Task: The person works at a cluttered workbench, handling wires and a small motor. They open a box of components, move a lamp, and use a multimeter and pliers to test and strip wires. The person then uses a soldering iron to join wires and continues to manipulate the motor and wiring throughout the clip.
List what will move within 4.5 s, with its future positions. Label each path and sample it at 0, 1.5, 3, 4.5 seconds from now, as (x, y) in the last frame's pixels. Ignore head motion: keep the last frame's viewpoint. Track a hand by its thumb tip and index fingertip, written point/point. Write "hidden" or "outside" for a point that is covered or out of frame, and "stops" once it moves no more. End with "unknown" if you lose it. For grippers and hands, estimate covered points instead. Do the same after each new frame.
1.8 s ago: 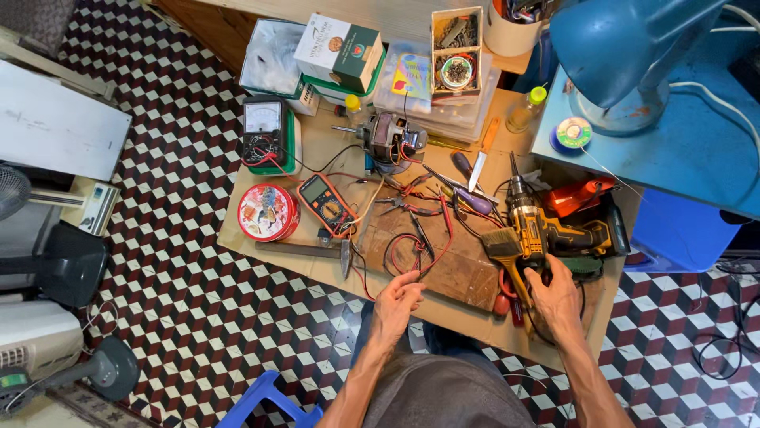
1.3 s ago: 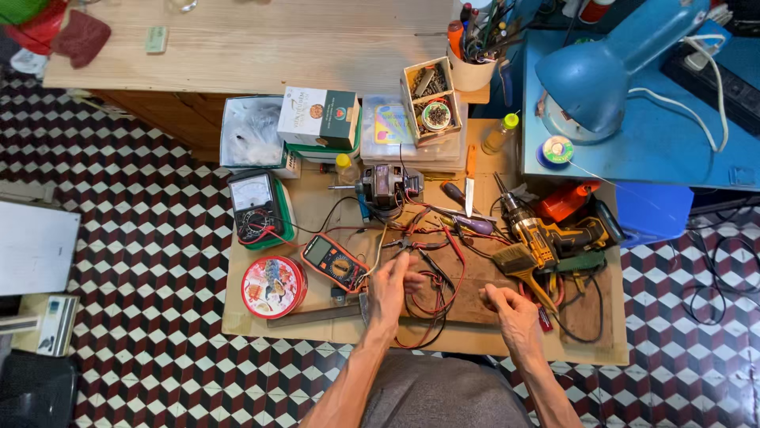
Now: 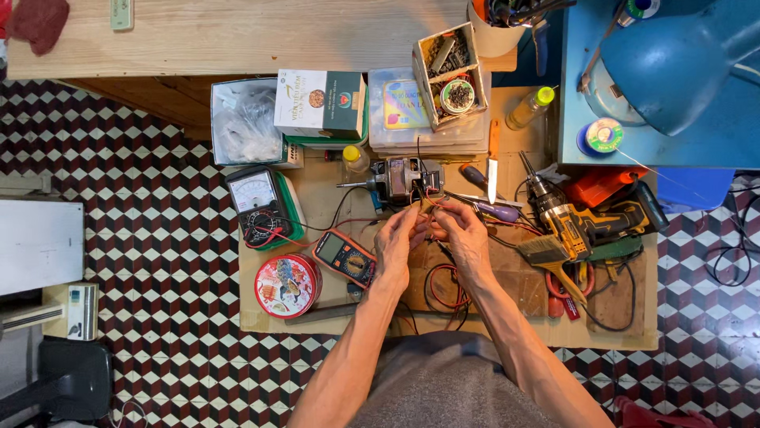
left hand: (411, 211)/(415, 209) (412, 209)/(409, 201) (402, 194)/(398, 145) (405, 192)/(398, 142)
right hand: (441, 213)/(440, 205) (433, 204)/(431, 202) (421, 202)/(420, 204) (429, 205)/(429, 202)

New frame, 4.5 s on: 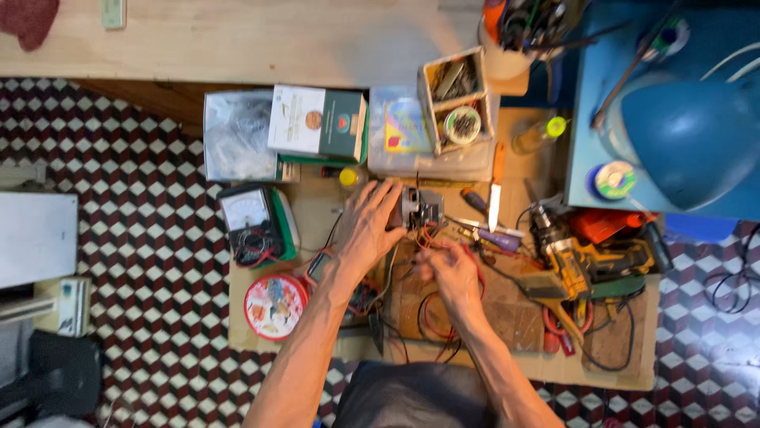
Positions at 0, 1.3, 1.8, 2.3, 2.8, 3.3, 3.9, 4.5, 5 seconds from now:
long black heat-shrink tube: (588, 39) (588, 39) (574, 28) (563, 21) outside (481, 246) (451, 273) (418, 308) (420, 323)
left hand: (402, 233)/(397, 182) (440, 81)/(436, 84) (578, 41)/outside (586, 19)/(583, 4) outside (505, 259)/(512, 246) (474, 290)/(473, 284) (438, 315)/(436, 309) (444, 333)/(440, 325)
right hand: (427, 248)/(427, 243) (495, 181)/(524, 148) (502, 177)/(529, 148) (516, 177)/(540, 153) (520, 189)/(542, 162) (506, 282)/(503, 271) (556, 355)/(553, 343) (625, 329)/(616, 322) (607, 327)/(600, 322)

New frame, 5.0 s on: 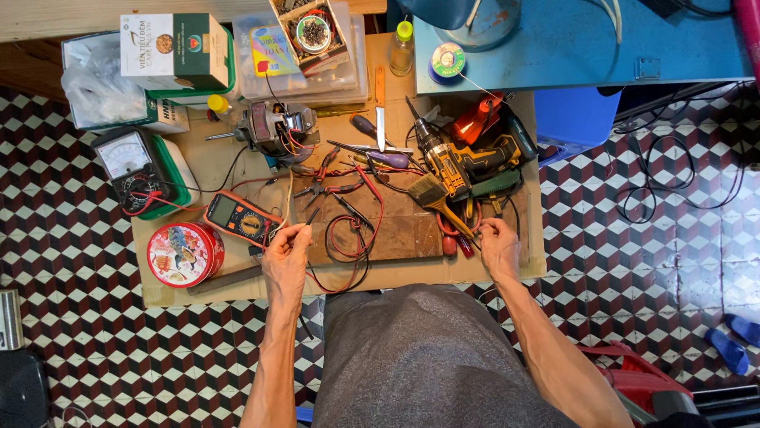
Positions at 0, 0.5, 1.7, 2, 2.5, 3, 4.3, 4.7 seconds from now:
red-handled scissors: (456, 219) (455, 222) (340, 233) (333, 230) (381, 242) (379, 244) (431, 264) (422, 246)
long black heat-shrink tube: (299, 238) (302, 248) (325, 277) (315, 280) (312, 236) (325, 233) hidden (379, 280)
left hand: (306, 230)/(308, 228) (310, 238)/(312, 236) (320, 222)/(329, 216) (310, 222)/(320, 214) (312, 213)/(317, 210) (323, 220)/(323, 219) (368, 209)/(360, 209) (350, 239)/(359, 233)
right hand: (485, 225)/(481, 224) (449, 245)/(452, 231) (383, 246)/(360, 257) (328, 256)/(318, 263) (361, 266)/(386, 246) (357, 269)/(390, 255) (415, 274)/(449, 281) (403, 262)/(427, 264)

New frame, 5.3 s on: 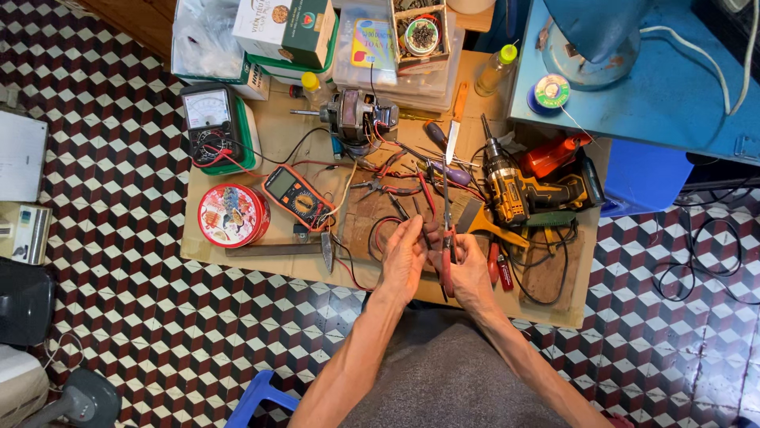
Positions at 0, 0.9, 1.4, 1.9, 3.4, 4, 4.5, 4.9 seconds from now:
red-handled scissors: (448, 235) (451, 256) (445, 268) (464, 281) outside outside stops
long black heat-shrink tube: (430, 259) (389, 236) (351, 253) hidden hidden hidden hidden hidden
short black heat-shrink pieces: hidden hidden hidden (432, 227) (372, 138) (330, 111) (389, 185) (391, 176)
orange-handled knife: (456, 122) (456, 122) (456, 122) (456, 122) (456, 122) (456, 122) (456, 122) (451, 103)
left hand: (414, 220)/(420, 221) (408, 220)/(407, 216) (419, 222)/(409, 211) (429, 221)/(427, 219) (373, 138)/(375, 145) (330, 109)/(339, 117) (394, 187)/(389, 186) (393, 178)/(391, 183)
right hand: (431, 252)/(442, 242) (441, 279)/(466, 272) (435, 279)/(462, 282) (458, 294)/(482, 301) outside outside (442, 133)/(445, 137) (437, 128)/(455, 126)

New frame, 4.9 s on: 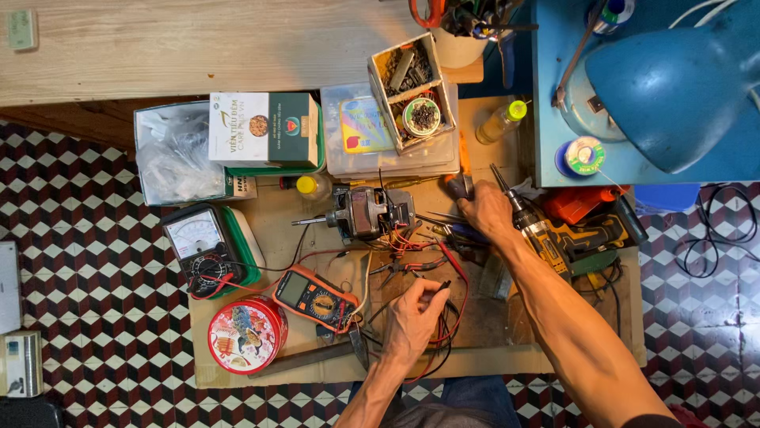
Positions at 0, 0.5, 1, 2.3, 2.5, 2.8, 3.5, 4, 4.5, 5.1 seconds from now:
short black heat-shrink pieces: (439, 288) (499, 255) (456, 100) (360, 68) (358, 131) (354, 174) (327, 267) (367, 289) (397, 299) (394, 309)
orange-handled knife: (464, 166) (498, 196) (537, 180) outside outside hidden hidden hidden hidden hidden
black screwdriver with orange cap: (452, 188) (473, 229) (414, 72) outside outside outside outside hidden hidden hidden
purple-handled screwdriver: (463, 229) (463, 229) (463, 229) (463, 229) (463, 229) (463, 229) (463, 229) (458, 230) (463, 232) (456, 209)
metal tweezers: (446, 218) (446, 218) (446, 218) (446, 218) (446, 218) (446, 218) (449, 217) (451, 217) (447, 300) (447, 300)
left hand: (444, 294)/(439, 292) (496, 272)/(493, 261) (457, 115)/(457, 99) (357, 80)/(365, 82) (355, 141)/(365, 131) (352, 185)/(363, 174) (320, 276)/(336, 280) (359, 296)/(373, 301) (394, 303)/(403, 316) (389, 314)/(399, 323)
right hand: (460, 202)/(477, 194) (488, 265)/(491, 233) (500, 197)/(510, 182) outside outside (435, 66)/(445, 26) (437, 204)/(431, 187) (464, 228)/(473, 225) (473, 263)/(477, 252) (473, 222)/(478, 214)

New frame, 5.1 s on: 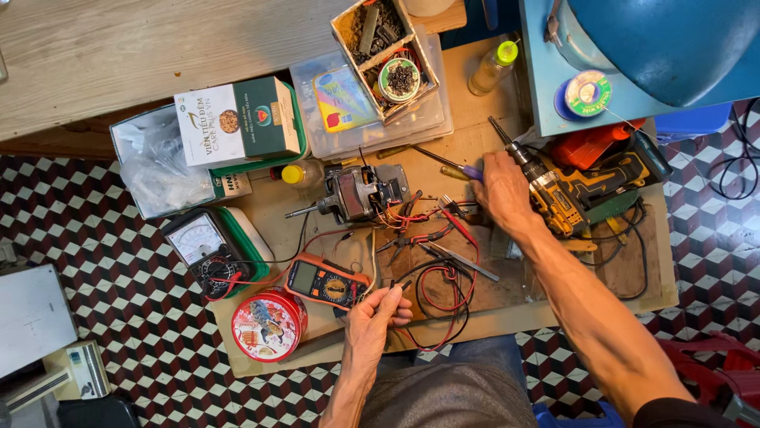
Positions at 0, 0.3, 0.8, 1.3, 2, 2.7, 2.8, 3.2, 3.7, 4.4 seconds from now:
short black heat-shrink pieces: (399, 284) (402, 287) (405, 292) (410, 297) (400, 301) (420, 297) (423, 297) (435, 294) (469, 284) hidden
red test probe with lead: (458, 226) (458, 224) (457, 222) (454, 239) (448, 264) stops
red and black wire pair: (465, 204) (490, 206) (487, 208) (487, 208) (460, 212) (445, 219) (444, 219) (471, 231) (471, 231) (447, 227)
left hand: (394, 290)/(407, 297) (396, 292)/(409, 300) (401, 295)/(414, 303) (406, 301)/(418, 304) (397, 307)/(407, 308) (411, 295)/(417, 296) (406, 295)/(416, 297) (426, 297)/(442, 298) (461, 290)/(476, 291) (411, 245)/(411, 239)
right hand: (477, 180)/(481, 171) (431, 202)/(426, 192) (474, 223)/(473, 222) (454, 238)/(458, 220) (469, 221)/(470, 215) (459, 217)/(459, 213) (457, 223)/(460, 220) (476, 255)/(474, 248) (481, 282)/(473, 282) (475, 215)/(472, 220)

